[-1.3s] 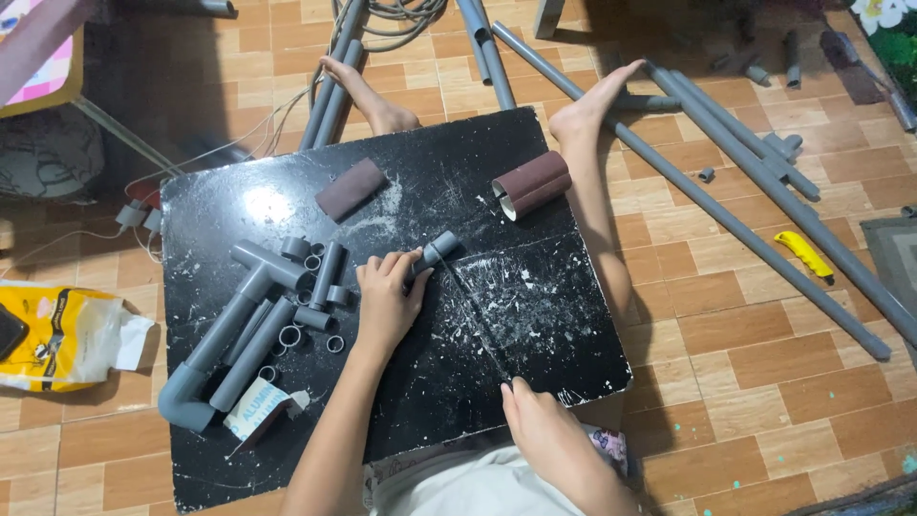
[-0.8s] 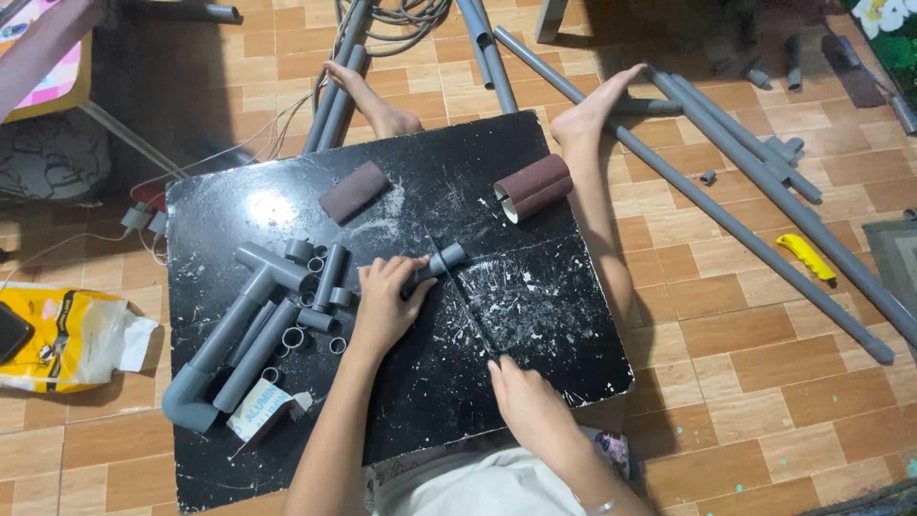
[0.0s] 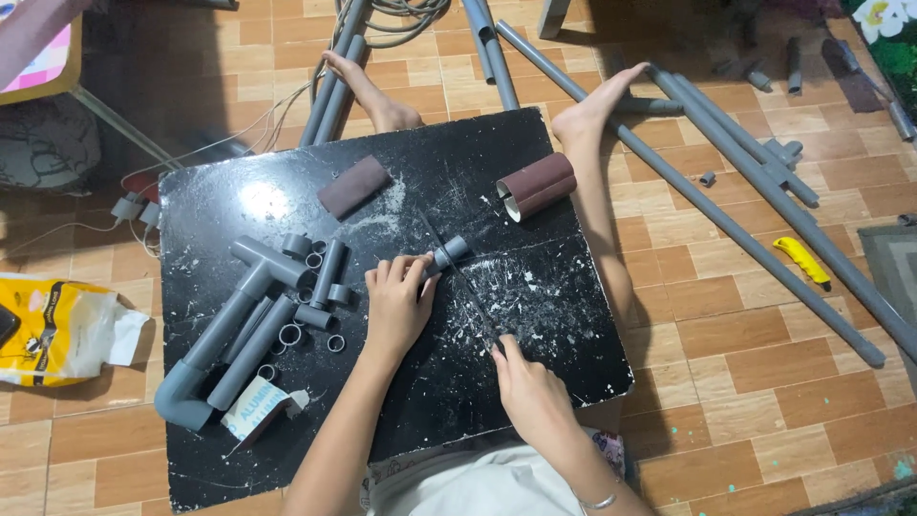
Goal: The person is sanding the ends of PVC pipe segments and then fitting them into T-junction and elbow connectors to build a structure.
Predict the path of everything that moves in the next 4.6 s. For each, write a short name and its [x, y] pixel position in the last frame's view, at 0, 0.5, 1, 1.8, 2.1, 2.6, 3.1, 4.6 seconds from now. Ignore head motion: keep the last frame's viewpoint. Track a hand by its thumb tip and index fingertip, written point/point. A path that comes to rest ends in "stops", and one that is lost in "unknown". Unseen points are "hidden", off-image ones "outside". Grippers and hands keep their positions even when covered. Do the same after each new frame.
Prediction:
thin dark hacksaw blade: [463, 281] [464, 274] [460, 278] [463, 284] [452, 267] [462, 285] [440, 237] [454, 266]
left hand: [432, 279]/[430, 255] [509, 496]/[520, 481] [355, 510]/[361, 487] [436, 280]/[427, 258] [436, 283]/[431, 263] [438, 274]/[430, 260] [441, 279]/[436, 262] [442, 270]/[433, 258]
right hand: [500, 360]/[504, 343] [504, 358]/[510, 345] [499, 357]/[505, 347] [501, 357]/[510, 355] [491, 337]/[499, 339] [497, 352]/[505, 346] [469, 306]/[476, 302] [488, 334]/[494, 336]

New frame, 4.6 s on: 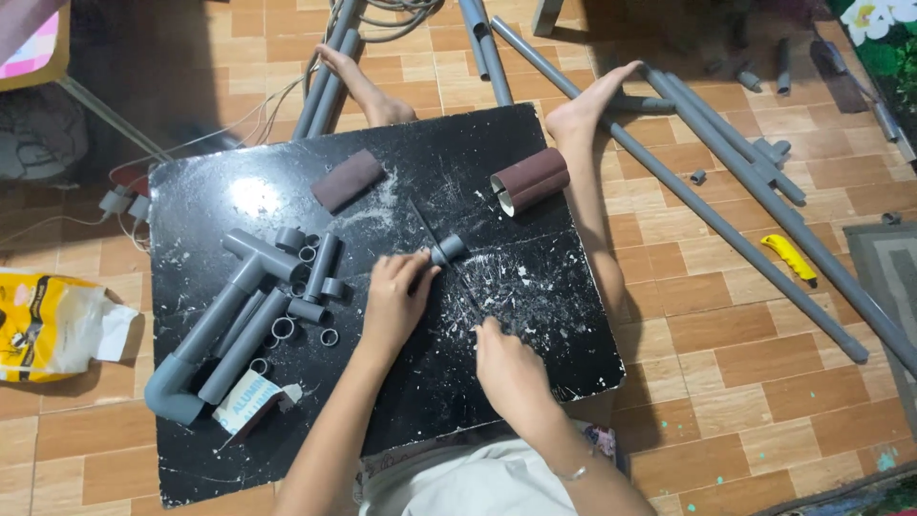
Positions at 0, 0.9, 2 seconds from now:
thin dark hacksaw blade: [449, 264] [431, 239] [450, 271]
right hand: [484, 332]/[490, 333] [473, 308]/[478, 307] [484, 348]/[494, 349]

